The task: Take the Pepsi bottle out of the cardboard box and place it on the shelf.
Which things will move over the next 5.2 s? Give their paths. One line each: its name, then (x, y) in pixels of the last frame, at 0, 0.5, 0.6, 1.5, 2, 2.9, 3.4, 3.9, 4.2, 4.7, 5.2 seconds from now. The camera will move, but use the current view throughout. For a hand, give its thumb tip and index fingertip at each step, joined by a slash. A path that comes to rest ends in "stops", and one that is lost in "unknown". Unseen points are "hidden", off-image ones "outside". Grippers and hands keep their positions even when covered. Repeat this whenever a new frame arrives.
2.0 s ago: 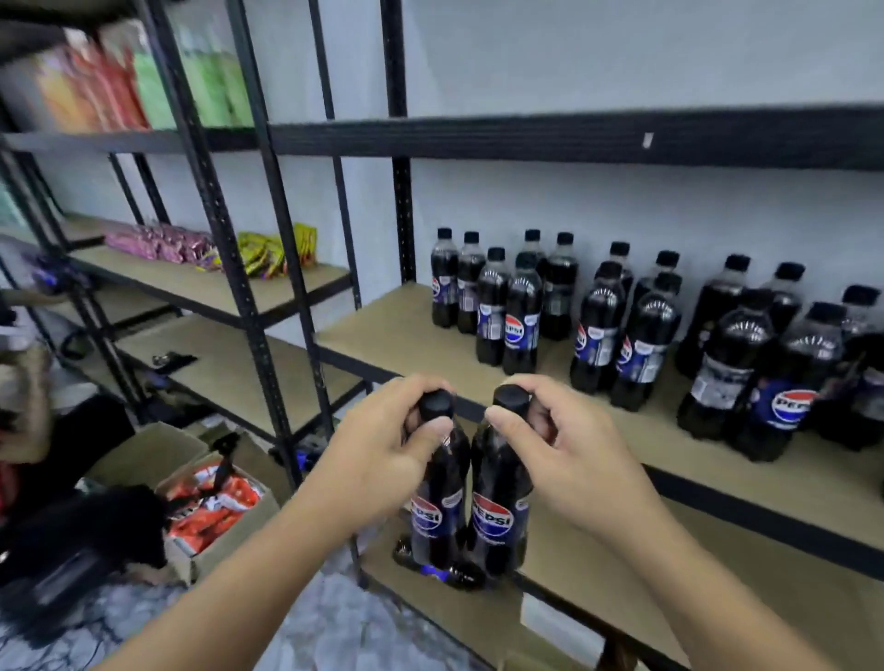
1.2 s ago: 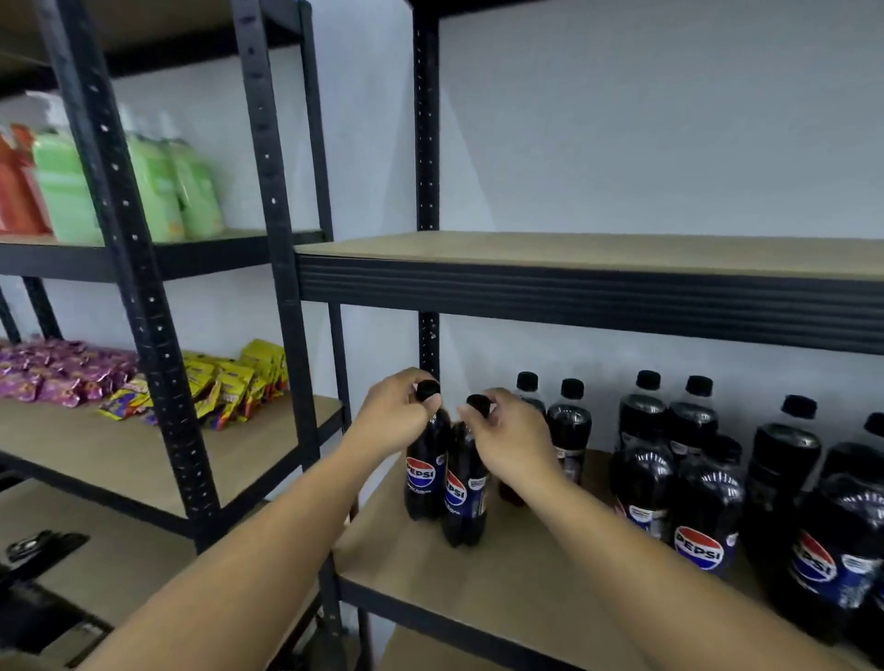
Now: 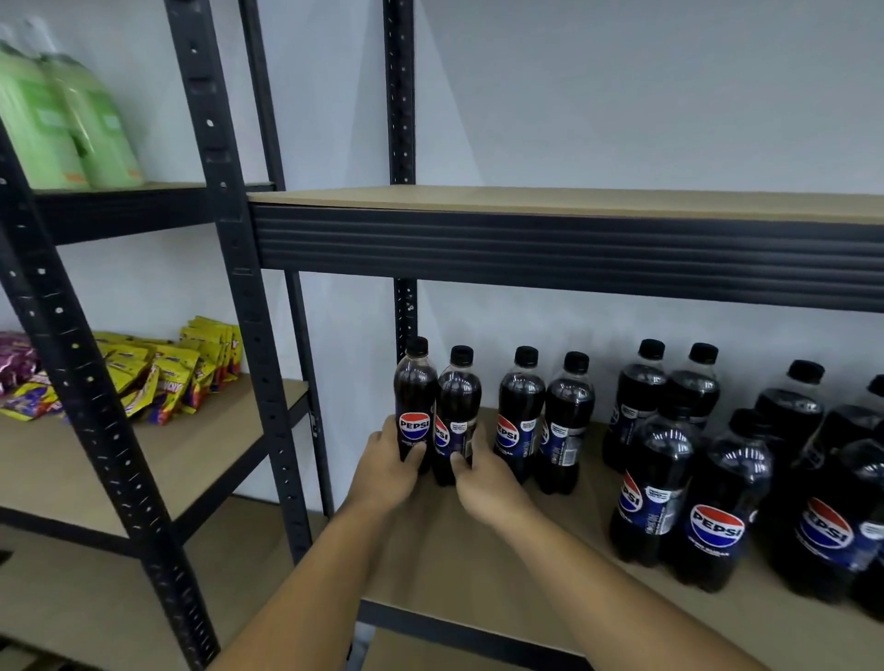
left hand: (422, 446)/(412, 425) (462, 530)/(441, 491) (486, 559)/(463, 526) outside outside outside outside outside outside unknown
right hand: (454, 452)/(475, 420) (511, 557)/(511, 508) (540, 586)/(532, 536) outside outside outside outside outside outside unknown

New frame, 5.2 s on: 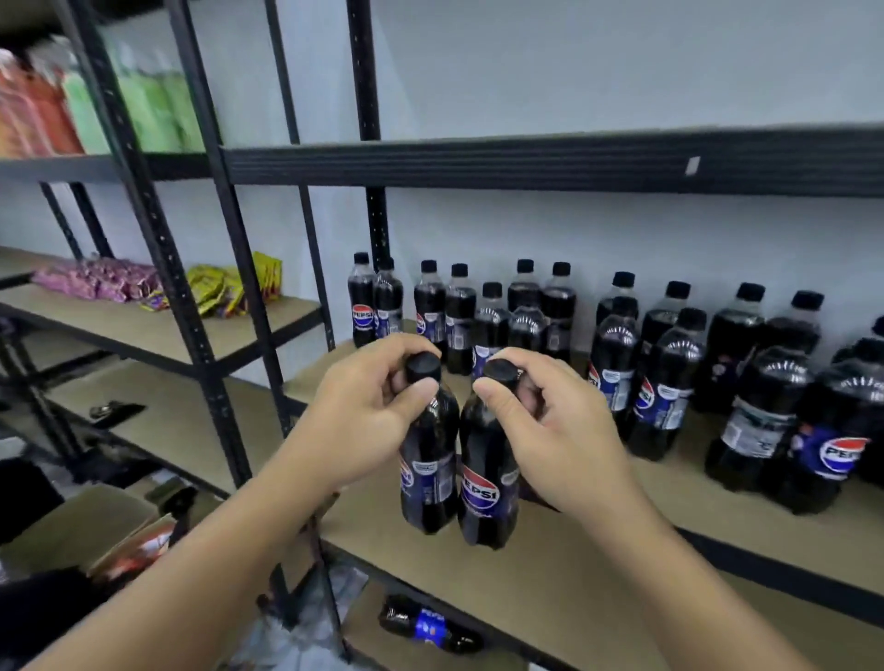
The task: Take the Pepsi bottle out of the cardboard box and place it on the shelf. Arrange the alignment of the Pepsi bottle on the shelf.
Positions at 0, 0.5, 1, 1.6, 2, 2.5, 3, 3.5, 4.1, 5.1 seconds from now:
Pepsi bottle: (428, 450) (364, 330) (369, 330) (381, 334) (378, 335) (377, 335) (377, 335) hidden hidden hidden
Pepsi bottle: (489, 459) (406, 347) (404, 346) (417, 349) (410, 345) (409, 343) (409, 343) hidden hidden hidden
left hand: (429, 386)/(440, 366) (370, 285)/(374, 272) (380, 283)/(384, 270) (381, 376)/(384, 353) (370, 381)/(376, 364) (400, 436)/(401, 410) (566, 642)/(554, 582) outside outside outside
right hand: (484, 384)/(485, 376) (397, 282)/(419, 273) (399, 284)/(413, 281) (408, 391)/(419, 348) (398, 388)/(414, 357) (441, 437)/(454, 407) outside/(659, 616) outside outside outside

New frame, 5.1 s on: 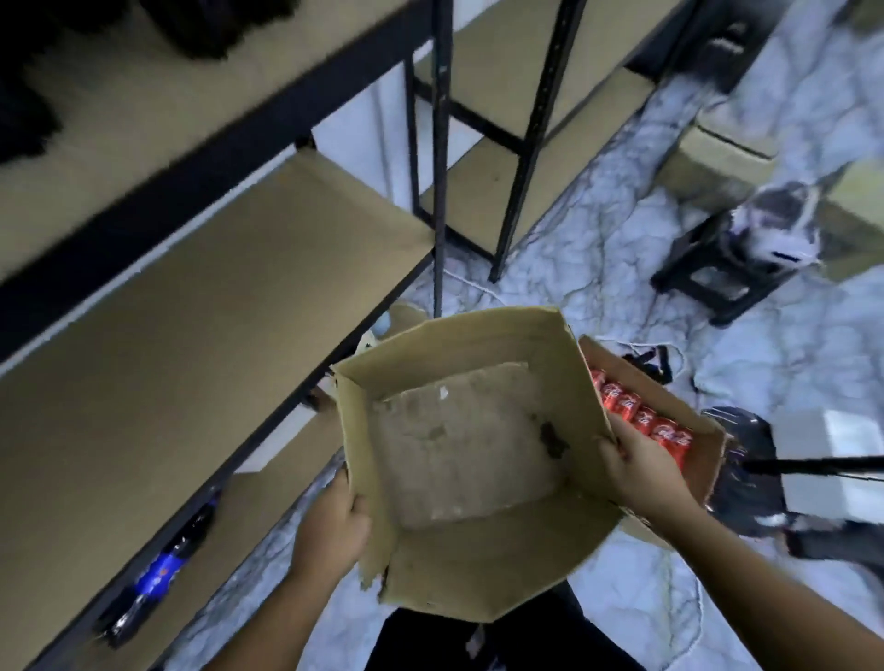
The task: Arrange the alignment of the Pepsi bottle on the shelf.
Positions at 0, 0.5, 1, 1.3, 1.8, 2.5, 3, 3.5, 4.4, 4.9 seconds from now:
open cardboard box: (474, 457) (584, 370) (609, 261) (569, 282) (520, 317) stops
left hand: (358, 496)/(359, 470) (459, 325)/(462, 325) (522, 204)/(523, 205) (507, 234)/(506, 230) (470, 285)/(470, 272) (481, 304)/(478, 278) (520, 298)/(511, 287) (536, 274)/(513, 269) (344, 81)/(293, 22) outside
right hand: (601, 441)/(594, 406) (720, 422)/(726, 392) (679, 323)/(687, 306) (620, 333)/(627, 325) (562, 364)/(573, 355) (558, 345)/(573, 333) (551, 312)/(561, 295) (574, 261)/(558, 234) (410, 64)/outside outside

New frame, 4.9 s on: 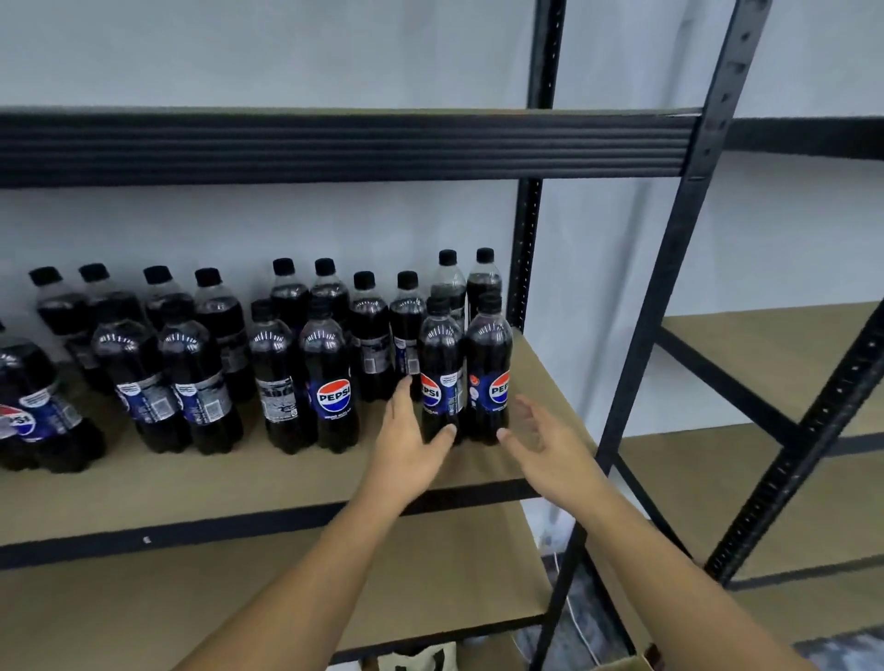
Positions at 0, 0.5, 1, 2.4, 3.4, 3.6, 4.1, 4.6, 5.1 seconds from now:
Pepsi bottle: (441, 374) (444, 375) (461, 380) (476, 386) stops
Pepsi bottle: (489, 371) (497, 371) (513, 379) (525, 382) stops
Pepsi bottle: (369, 339) (369, 339) (369, 339) (369, 339) (369, 339) (369, 339) (369, 339) (368, 336) (424, 330)
Pepsi bottle: (407, 332) (407, 332) (407, 332) (407, 332) (407, 332) (407, 332) (407, 332) (408, 336) (468, 323)
left hand: (452, 427)/(408, 375) (465, 446)/(442, 397) (481, 451)/(460, 411) (484, 458)/(468, 421) (471, 458)/(456, 403) (463, 432)/(454, 378) (399, 304)/(391, 272) (382, 289)/(369, 276) (429, 284)/(440, 275)
right hand: (500, 429)/(515, 394) (491, 426)/(498, 388) (515, 438)/(518, 397) (521, 448)/(540, 409) (552, 448)/(551, 405) (566, 423)/(552, 388) (438, 295)/(427, 271) (388, 283)/(405, 275) (471, 277)/(456, 272)

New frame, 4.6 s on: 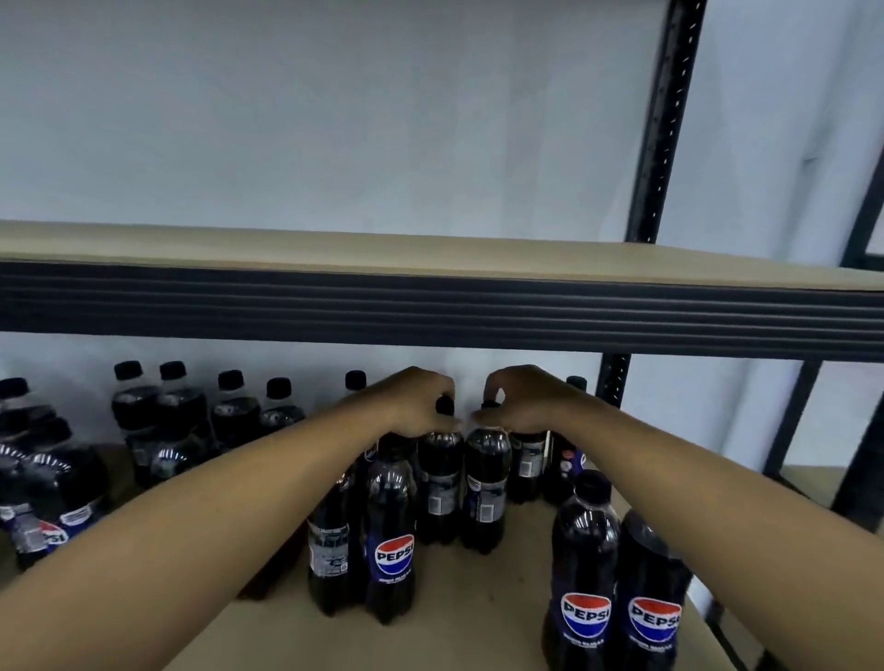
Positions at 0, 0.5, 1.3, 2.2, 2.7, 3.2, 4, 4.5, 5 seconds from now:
Pepsi bottle: (649, 595) (649, 595) (649, 595) (649, 595) (649, 595) (655, 581) (648, 577) stops
Pepsi bottle: (439, 477) (509, 482) (551, 487) (559, 487) (542, 511) stops
Pepsi bottle: (485, 480) (560, 475) (606, 477) (615, 481) (613, 461) stops
left hand: (462, 425)/(448, 405) (519, 426)/(531, 416) (566, 444)/(572, 429) (590, 450)/(577, 434) (592, 426)/(583, 400) (611, 666)/(576, 575) (544, 600)/(528, 519) (352, 492)/(361, 429) (343, 482)/(351, 447)
right hand: (471, 420)/(489, 408) (569, 422)/(550, 413) (593, 431)/(614, 437) (610, 431)/(611, 436) (622, 421)/(611, 402) (651, 634)/(678, 557) (692, 581)/(663, 499) (393, 490)/(386, 430) (368, 471)/(376, 447)

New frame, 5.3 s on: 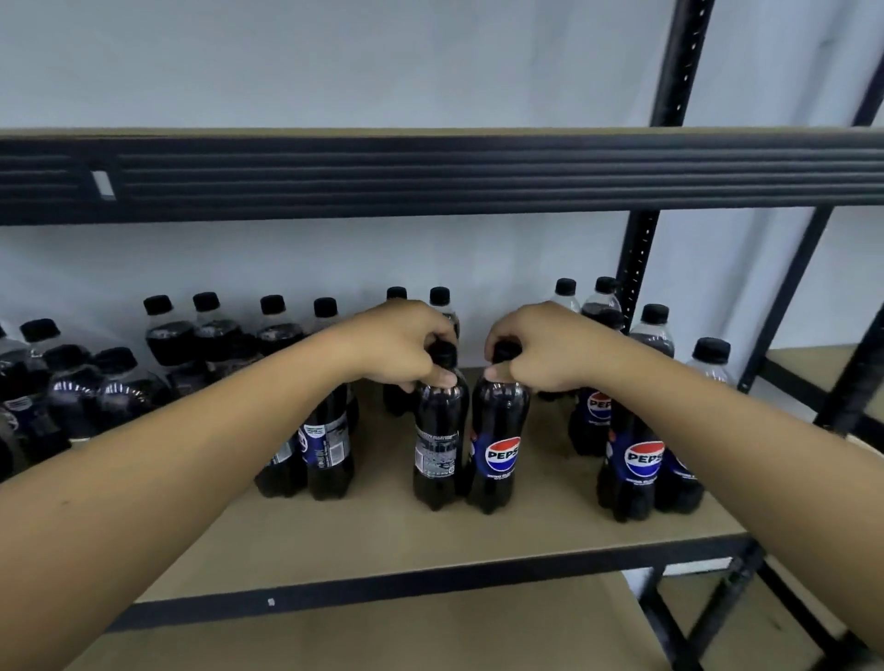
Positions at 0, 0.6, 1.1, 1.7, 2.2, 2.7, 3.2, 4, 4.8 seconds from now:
Pepsi bottle: (438, 432) (488, 437) (472, 440) (471, 445) (473, 442) (475, 444) stops
Pepsi bottle: (499, 432) (537, 434) (523, 434) (527, 435) (529, 438) (534, 443) (536, 451) stops
Pepsi bottle: (564, 302) (564, 302) (564, 302) (564, 302) (564, 302) (564, 302) (564, 302) (564, 302) (529, 340)
Pepsi bottle: (602, 302) (602, 302) (602, 302) (602, 302) (602, 302) (602, 302) (602, 302) (602, 302) (560, 347)
left hand: (457, 379)/(456, 354) (505, 429)/(484, 382) (480, 501)/(461, 470) (471, 508)/(463, 470) (480, 515)/(469, 474) (480, 514)/(474, 477) (482, 477)/(486, 421) (577, 304)/(564, 272) (530, 304)/(534, 296)
right hand: (484, 371)/(486, 362) (527, 433)/(542, 372) (528, 503)/(531, 461) (525, 508)/(533, 464) (527, 517)/(540, 473) (531, 530)/(547, 479) (599, 486)/(583, 435) (615, 290)/(621, 281) (557, 306)/(551, 301)

